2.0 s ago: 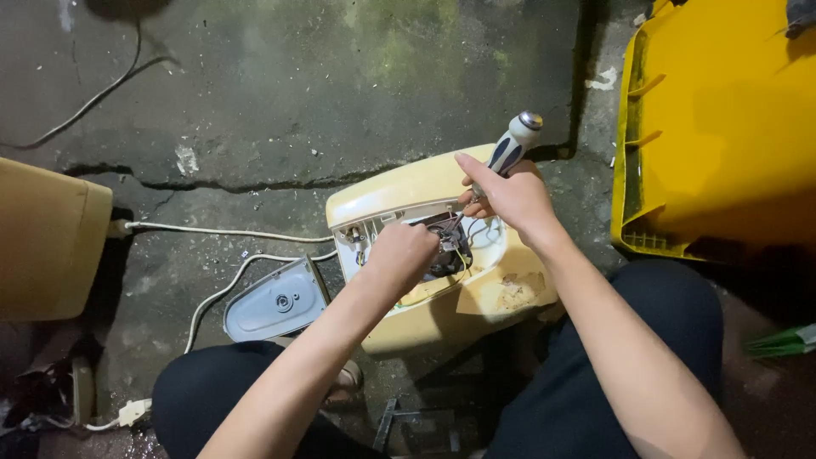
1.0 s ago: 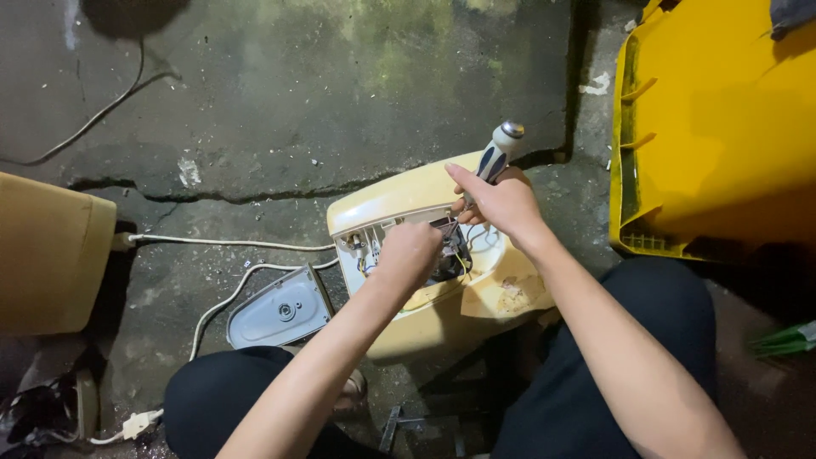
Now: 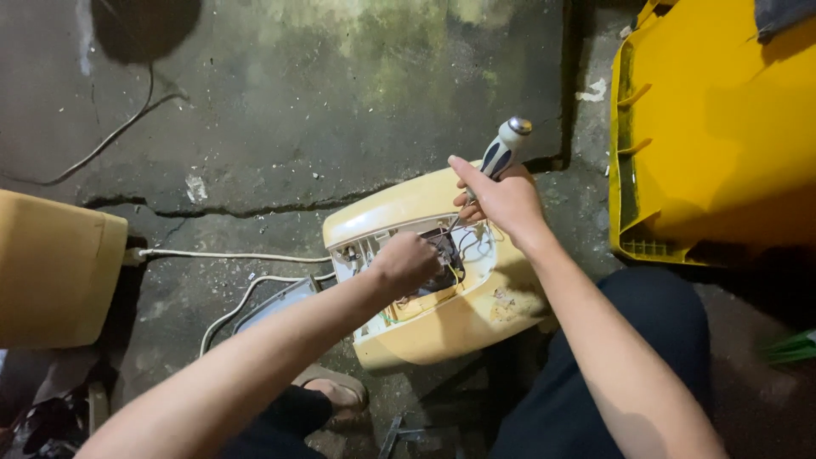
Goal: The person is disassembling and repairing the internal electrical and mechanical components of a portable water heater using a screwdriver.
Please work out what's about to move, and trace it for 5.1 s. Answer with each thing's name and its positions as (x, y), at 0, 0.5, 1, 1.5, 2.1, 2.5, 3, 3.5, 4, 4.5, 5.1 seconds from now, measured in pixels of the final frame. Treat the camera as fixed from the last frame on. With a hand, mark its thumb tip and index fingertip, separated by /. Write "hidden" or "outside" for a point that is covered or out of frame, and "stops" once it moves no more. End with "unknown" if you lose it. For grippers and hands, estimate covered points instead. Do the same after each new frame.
grey and blue screwdriver: (488, 170) (482, 170) (480, 170) (480, 169) (479, 170) (478, 174) (477, 178) (481, 177) (472, 168) (411, 183) (409, 195)
small metal socket wrench: hidden hidden hidden hidden hidden (411, 260) (393, 247) (403, 249) (413, 249) stops
left hand: (422, 264)/(415, 273) (410, 267)/(406, 272) (415, 265)/(408, 270) (413, 261)/(410, 268) (415, 258)/(414, 263) (418, 261)/(415, 258) (389, 222)/(412, 242) (400, 221)/(424, 245) (413, 227)/(426, 226) (420, 235)/(426, 224) (422, 236)/(424, 226)
right hand: (453, 167)/(462, 191) (448, 170)/(457, 192) (446, 168)/(454, 191) (446, 167)/(454, 190) (447, 168)/(455, 191) (445, 172)/(454, 195) (443, 177)/(454, 200) (448, 178)/(454, 200) (453, 153)/(448, 180) (394, 180)/(398, 191) (376, 204)/(384, 219)

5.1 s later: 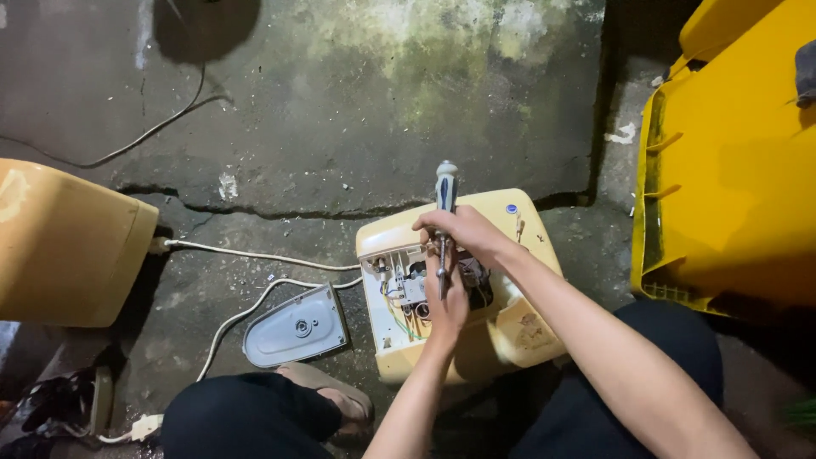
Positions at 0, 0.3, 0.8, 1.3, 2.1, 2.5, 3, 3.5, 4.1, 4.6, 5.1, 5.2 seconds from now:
grey and blue screwdriver: (444, 217) (446, 223) (441, 220) (451, 219) (462, 219) (479, 230) (487, 227) (463, 213) (444, 217) (432, 218) (420, 223) (426, 223)
small metal socket wrench: (442, 274) (438, 274) hidden hidden (445, 268) (431, 276) (433, 267) (434, 269) (439, 279) (436, 280) stops
left hand: (452, 257)/(453, 247) (463, 257)/(445, 253) (466, 270)/(445, 254) (459, 257)/(450, 253) (454, 280)/(432, 245) (435, 309)/(433, 265) (439, 280)/(438, 268) (441, 275)/(437, 272) (450, 278)/(436, 291) (447, 277)/(438, 295) (440, 281)/(433, 300) (444, 282)/(432, 299)
right hand: (413, 223)/(417, 238) (421, 206)/(421, 208) (416, 208)/(419, 198) (449, 158)/(441, 182) (464, 172)/(470, 190) (506, 179)/(503, 201) (519, 177)/(515, 197) (470, 157)/(474, 177) (432, 163)/(436, 183) (413, 163)/(414, 184) (398, 170)/(398, 192) (404, 169)/(404, 191)

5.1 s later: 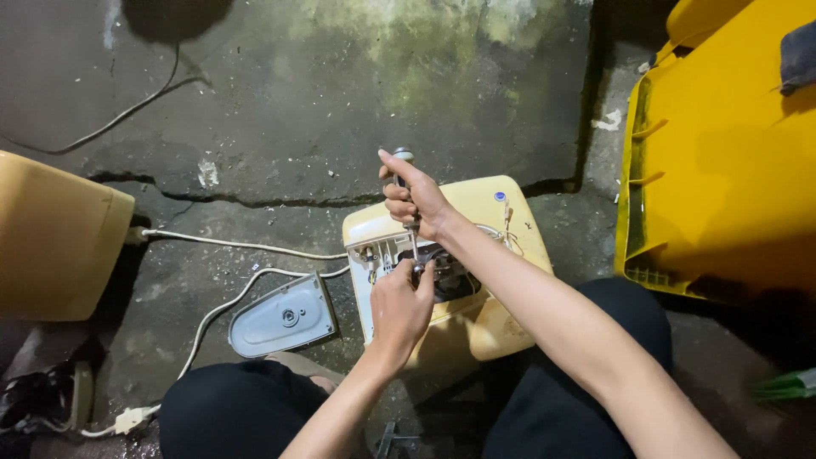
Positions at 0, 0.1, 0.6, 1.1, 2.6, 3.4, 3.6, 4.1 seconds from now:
grey and blue screwdriver: (409, 207) (415, 207) (451, 200) (431, 197) (471, 217) (460, 205) (478, 186) (508, 181)
small metal socket wrench: (418, 269) (421, 269) (430, 258) (436, 256) (432, 253) (421, 239) (417, 236) (391, 205)
left hand: (429, 266)/(422, 285) (434, 268)/(421, 284) (438, 266)/(426, 270) (446, 259)/(429, 272) (436, 258)/(430, 260) (444, 249)/(430, 245) (439, 247)/(425, 243) (408, 197)/(419, 227)
right hand: (385, 152)/(386, 174) (392, 150)/(392, 173) (449, 147)/(453, 168) (407, 143)/(410, 169) (499, 170)/(490, 189) (471, 179)/(462, 180) (504, 151)/(489, 161) (541, 146)/(518, 165)

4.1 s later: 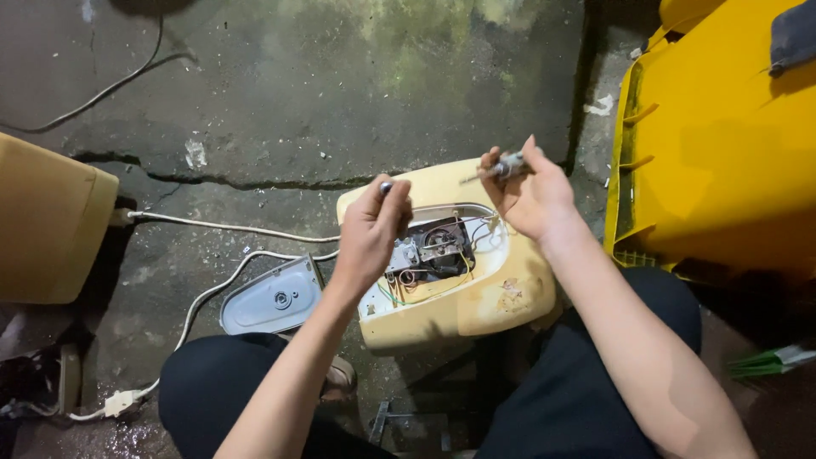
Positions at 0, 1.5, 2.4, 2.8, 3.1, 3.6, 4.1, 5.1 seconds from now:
grey and blue screwdriver: (502, 168) (481, 222) (474, 241) (476, 245) (479, 240) (478, 239) (480, 226) (488, 191)
small metal socket wrench: (386, 190) hidden hidden hidden (454, 293) (451, 286) (428, 261) (386, 231)
left hand: (403, 181)/(415, 212) (433, 268)/(430, 258) (433, 266)/(431, 258) (434, 279)/(436, 266) (448, 300)/(450, 298) (447, 294)/(447, 292) (444, 282)/(436, 275) (407, 208)/(414, 233)
right hand: (535, 132)/(512, 151) (465, 222)/(476, 215) (459, 246)/(469, 241) (461, 249)/(471, 241) (462, 241)/(472, 236) (459, 239)/(471, 233) (456, 216)/(463, 220) (482, 161)/(482, 181)

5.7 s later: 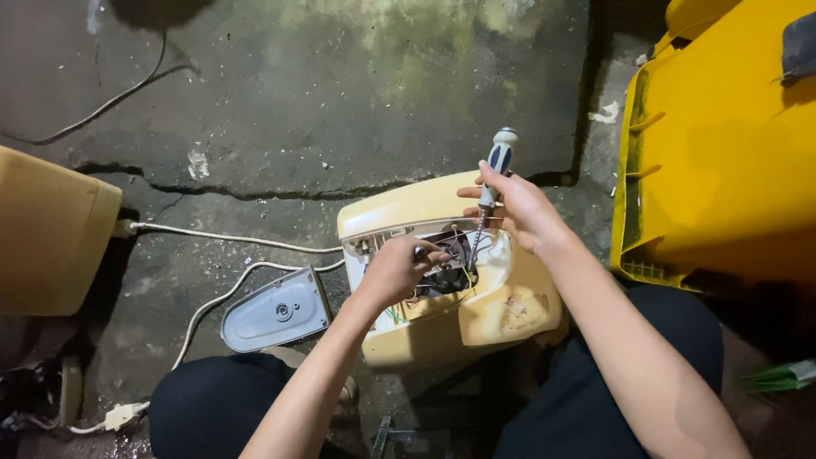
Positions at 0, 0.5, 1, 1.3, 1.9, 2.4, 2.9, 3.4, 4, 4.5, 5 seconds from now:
grey and blue screwdriver: (490, 189) (487, 183) (458, 180) (451, 181) (418, 215) (433, 221) (433, 220) (432, 219) (438, 217) (440, 216) (447, 214)
small metal socket wrench: (420, 252) (431, 253) (429, 266) (433, 268) hidden hidden hidden (440, 264) (438, 262) (444, 258) (451, 261)
left hand: (439, 258)/(444, 256) (446, 263)/(447, 263) (445, 268)/(448, 269) (447, 271)/(450, 271) (435, 267)/(429, 271) (418, 258)/(420, 256) (450, 270)/(427, 231) (451, 278)/(430, 252) (441, 277)/(428, 266) (451, 270)/(439, 278) (451, 272)/(440, 281)
right hand: (483, 162)/(483, 182) (489, 149)/(487, 173) (460, 147)/(457, 169) (449, 150)/(445, 168) (400, 190)/(401, 207) (409, 202)/(414, 190) (413, 203)/(415, 183) (409, 199)/(418, 185) (422, 188)/(432, 181) (424, 183)/(429, 190) (433, 175)/(437, 182)

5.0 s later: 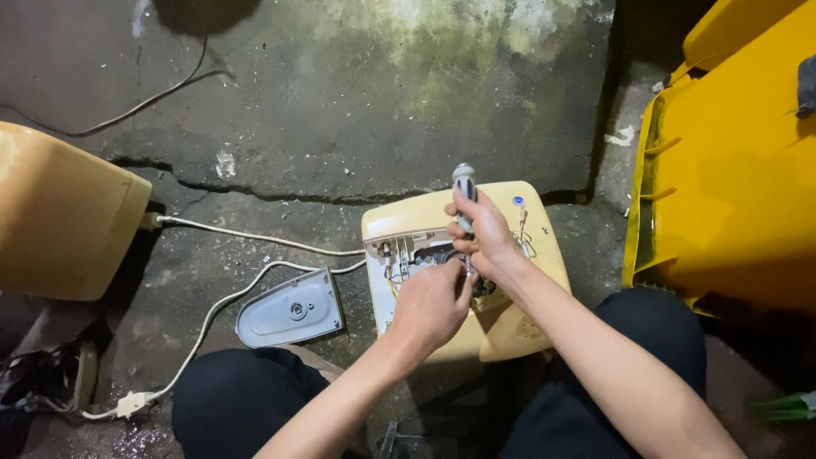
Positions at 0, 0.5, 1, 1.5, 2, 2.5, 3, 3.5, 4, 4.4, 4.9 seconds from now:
grey and blue screwdriver: (467, 224) (484, 227) (500, 217) (536, 203) (539, 207) (535, 208) (533, 210) (540, 204) (517, 210) stops
small metal socket wrench: (469, 269) (480, 277) (482, 290) (424, 294) (383, 298) (386, 293) (384, 293) (406, 251) (400, 262) stops
left hand: (470, 279)/(458, 288) (487, 296)/(472, 280) (492, 302)/(485, 301) (461, 249)/(459, 245) (438, 284)/(439, 272) (440, 280)/(439, 275) (438, 283)/(436, 276) (416, 262)/(416, 257) (404, 278)/(401, 270) (397, 280)/(394, 262) (402, 286)/(397, 264)
right hand: (456, 186)/(458, 193) (480, 187)/(482, 197) (502, 175)/(504, 186) (546, 167)/(540, 178) (548, 180)/(542, 189) (543, 182)/(537, 192) (541, 183)/(534, 193) (560, 177)/(543, 188) (545, 177)/(512, 197) (536, 184)/(508, 202) (536, 184)/(519, 202)

